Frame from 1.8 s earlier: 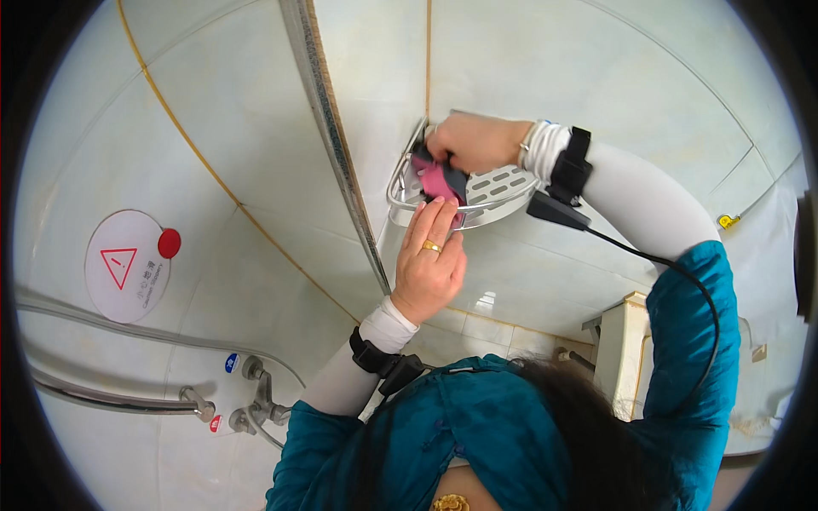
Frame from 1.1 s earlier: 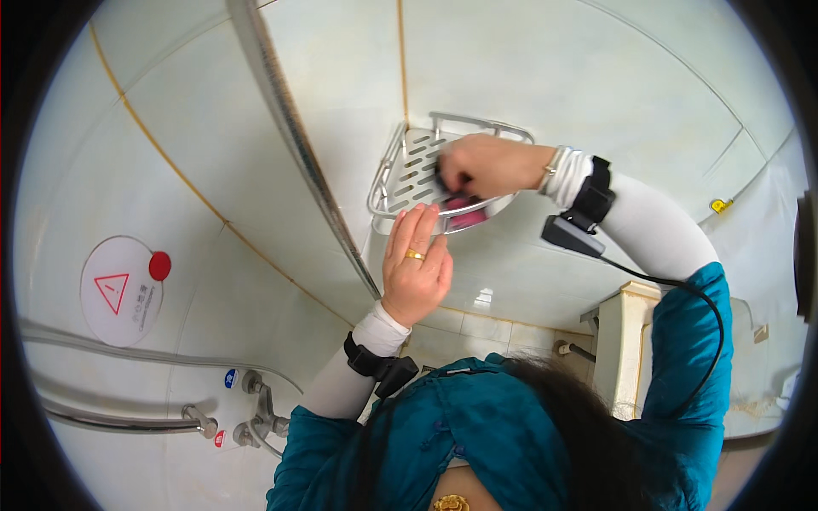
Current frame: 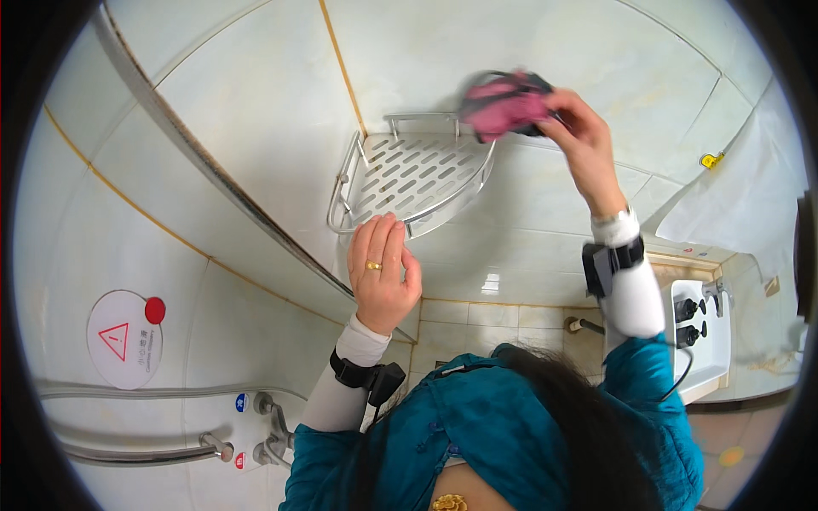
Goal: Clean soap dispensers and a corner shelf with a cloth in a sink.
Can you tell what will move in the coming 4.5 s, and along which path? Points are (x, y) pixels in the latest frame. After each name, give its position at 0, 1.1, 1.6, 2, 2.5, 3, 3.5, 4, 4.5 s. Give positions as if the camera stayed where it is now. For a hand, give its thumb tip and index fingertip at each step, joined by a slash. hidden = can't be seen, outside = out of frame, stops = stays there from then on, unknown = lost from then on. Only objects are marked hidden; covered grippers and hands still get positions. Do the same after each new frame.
pink and dark gray cloth: (506, 105) (500, 178) (490, 190) (423, 175) (399, 158) (396, 154) (495, 167) (411, 211) (461, 223)
right hand: (543, 119)/(540, 101) (482, 176)/(471, 172) (481, 199)/(460, 190) (446, 180)/(424, 172) (432, 180)/(409, 176) (422, 180)/(399, 175) (506, 166)/(487, 149) (438, 216)/(416, 211) (486, 205)/(470, 202)

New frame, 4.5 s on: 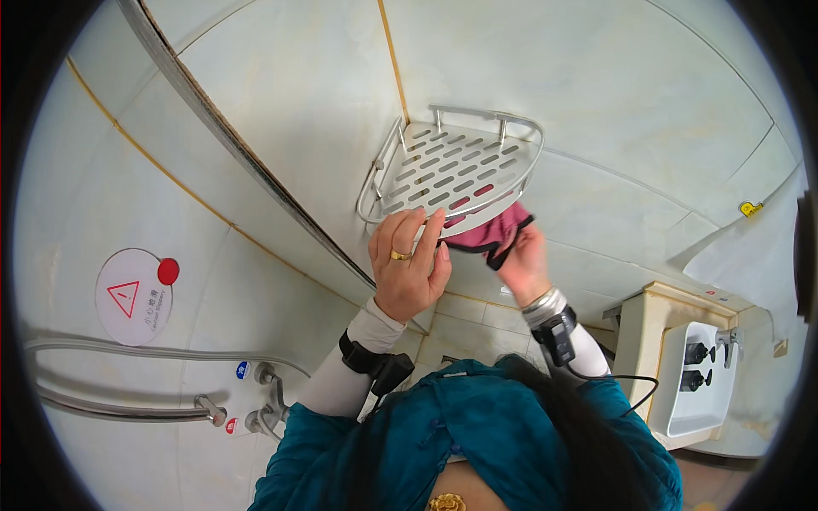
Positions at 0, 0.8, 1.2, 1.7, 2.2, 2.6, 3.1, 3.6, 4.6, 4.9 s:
pink and dark gray cloth: (491, 227) (522, 108) (436, 171) (445, 180) (462, 176) (421, 169) (624, 384) (662, 458) (691, 388) (683, 388)
left hand: (439, 249)/(439, 215) (440, 245)/(441, 213) (442, 247)/(442, 214) (441, 247)/(443, 219) (438, 246)/(440, 219) (425, 239)/(426, 215) (441, 242)/(439, 211) (644, 429)/(662, 418) (681, 408)/(682, 397) (687, 393)/(679, 385)
right hand: (519, 213)/(503, 207) (532, 137)/(517, 134) (446, 180)/(430, 150) (460, 181)/(449, 164) (498, 164)/(480, 159) (428, 155)/(425, 148) (620, 392)/(623, 386) (665, 462)/(665, 455) (701, 398)/(707, 387) (687, 390)/(689, 379)

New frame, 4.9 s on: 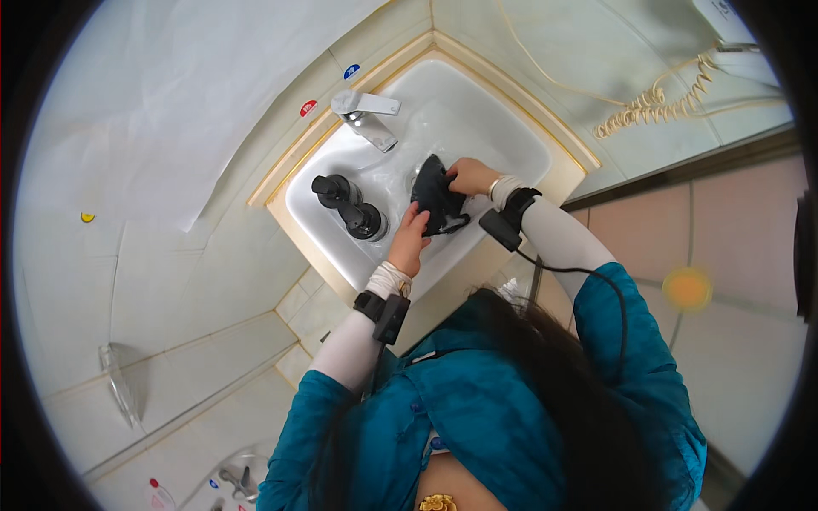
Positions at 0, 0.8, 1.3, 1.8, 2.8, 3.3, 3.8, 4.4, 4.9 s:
pink and dark gray cloth: (437, 198) (412, 213) (426, 206) (428, 212) (437, 198) (416, 224) (414, 210) (428, 229) (434, 204)
left hand: (425, 214)/(420, 206) (418, 202)/(424, 191) (403, 204)/(417, 203) (414, 202)/(420, 193) (422, 208)/(420, 200) (413, 216)/(417, 210) (448, 220)/(435, 204) (453, 224)/(444, 210) (397, 194)/(420, 192)
right hand: (457, 185)/(453, 168) (409, 209)/(415, 210) (431, 187)/(428, 181) (415, 198)/(423, 192) (418, 177)/(411, 167) (415, 228)/(411, 222) (417, 213)/(413, 209) (418, 237)/(417, 235) (411, 182)/(412, 200)

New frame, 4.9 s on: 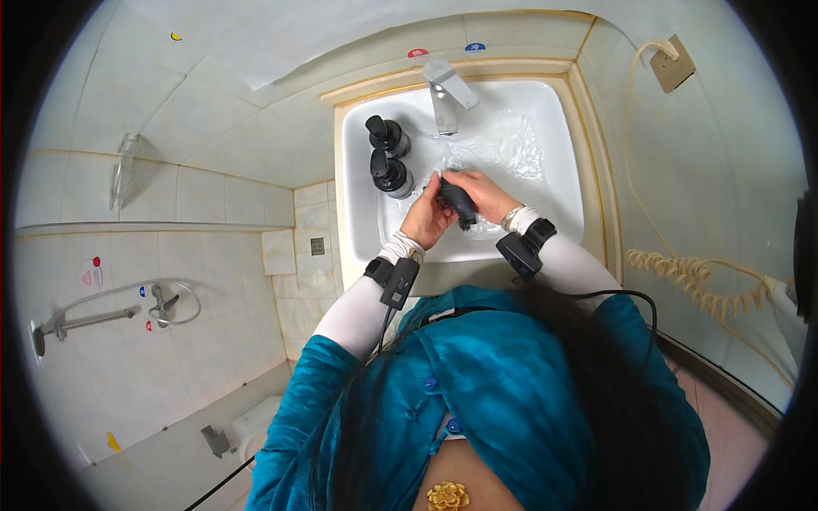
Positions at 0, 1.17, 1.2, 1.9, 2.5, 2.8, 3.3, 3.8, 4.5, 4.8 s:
pink and dark gray cloth: (456, 202) (440, 187) (437, 184) (455, 185) (474, 191) (456, 197) (440, 208) (467, 209) (456, 200) (464, 198)
left hand: (433, 172)/(454, 184) (449, 181)/(456, 178) (449, 178)/(455, 174) (467, 198)/(469, 184) (479, 206)/(489, 193) (454, 188)/(462, 178) (430, 184)/(442, 186) (425, 194)/(426, 192) (433, 195)/(445, 187) (421, 189)/(424, 193)
right hand: (450, 171)/(442, 185) (450, 179)/(447, 149) (447, 181)/(444, 150) (445, 216)/(440, 198) (450, 211)/(445, 200) (447, 216)/(445, 212) (454, 197)/(455, 195) (479, 191)/(488, 166) (455, 185)/(457, 172) (482, 188)/(484, 165)

